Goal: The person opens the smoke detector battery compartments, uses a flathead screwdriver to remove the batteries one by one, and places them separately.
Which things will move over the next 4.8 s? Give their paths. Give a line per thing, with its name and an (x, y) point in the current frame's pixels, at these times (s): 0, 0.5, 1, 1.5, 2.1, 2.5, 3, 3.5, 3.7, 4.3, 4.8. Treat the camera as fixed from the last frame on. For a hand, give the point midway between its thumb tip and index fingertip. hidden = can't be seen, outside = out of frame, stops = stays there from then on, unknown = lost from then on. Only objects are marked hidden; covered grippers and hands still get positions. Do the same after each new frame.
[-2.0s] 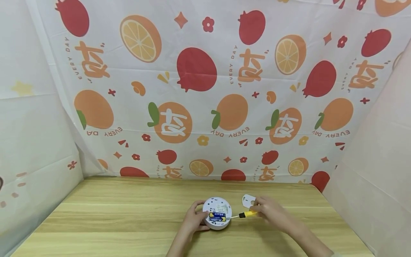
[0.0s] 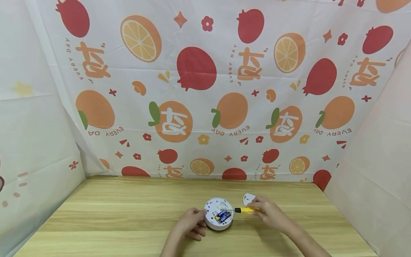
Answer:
yellow-handled screwdriver: (243, 210) (244, 209) (246, 209) (247, 208) (248, 208) (244, 205) (235, 206) hidden hidden hidden (243, 210)
left hand: (194, 215) (194, 206) (195, 206) (196, 210) (199, 212) (200, 212) stops
right hand: (239, 212) (239, 210) (241, 210) (244, 208) (246, 208) (243, 204) (230, 200) (223, 202) (221, 202) (230, 206) (242, 210)

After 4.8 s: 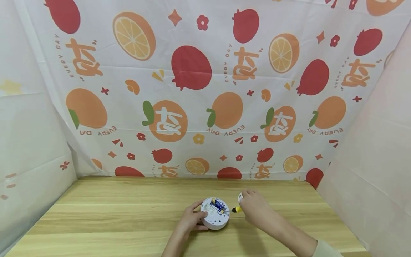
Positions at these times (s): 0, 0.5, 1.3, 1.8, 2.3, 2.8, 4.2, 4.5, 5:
yellow-handled screwdriver: (238, 209) (243, 213) (241, 217) (240, 214) (242, 208) (249, 201) (274, 197) (278, 201) (280, 204)
right hand: (237, 210) (241, 216) (237, 221) (235, 218) (237, 212) (242, 206) (267, 202) (272, 206) (274, 209)

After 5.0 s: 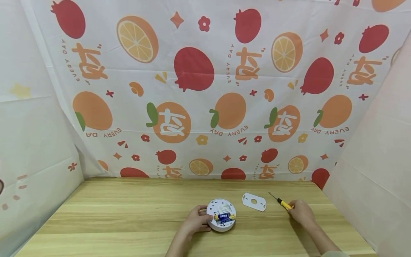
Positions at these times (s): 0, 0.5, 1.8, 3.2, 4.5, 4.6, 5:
blue and yellow battery: (228, 218) (228, 218) (228, 218) (221, 220) (227, 214) (229, 212) (234, 208)
right hand: (279, 210) (279, 211) (243, 202) (217, 222) (222, 216) (223, 214) (229, 212)

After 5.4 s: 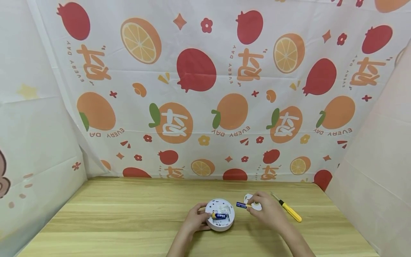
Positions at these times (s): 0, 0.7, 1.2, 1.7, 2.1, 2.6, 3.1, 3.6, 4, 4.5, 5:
blue and yellow battery: (243, 206) (247, 205) (252, 204) (259, 203) (263, 205) (267, 210) (270, 215) stops
right hand: (237, 209) (241, 208) (245, 207) (252, 206) (256, 209) (260, 214) (263, 218) (263, 220) (263, 221) (262, 218) (256, 211)

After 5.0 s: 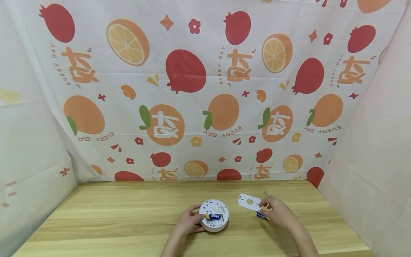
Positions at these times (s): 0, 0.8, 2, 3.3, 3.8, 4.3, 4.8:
blue and yellow battery: (213, 216) (213, 216) (211, 215) (218, 215) (220, 216) (221, 215) (227, 211)
right hand: (250, 211) (222, 209) (197, 219) (209, 214) (215, 216) (216, 216) (221, 212)

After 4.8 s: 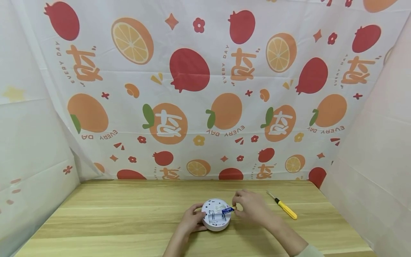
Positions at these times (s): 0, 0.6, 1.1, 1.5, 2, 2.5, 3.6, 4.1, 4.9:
blue and yellow battery: (229, 210) (246, 209) (257, 213) (259, 214) (263, 218) (265, 220) stops
right hand: (224, 211) (241, 210) (252, 215) (255, 216) (258, 220) (262, 223) (257, 220) (244, 204) (243, 205)

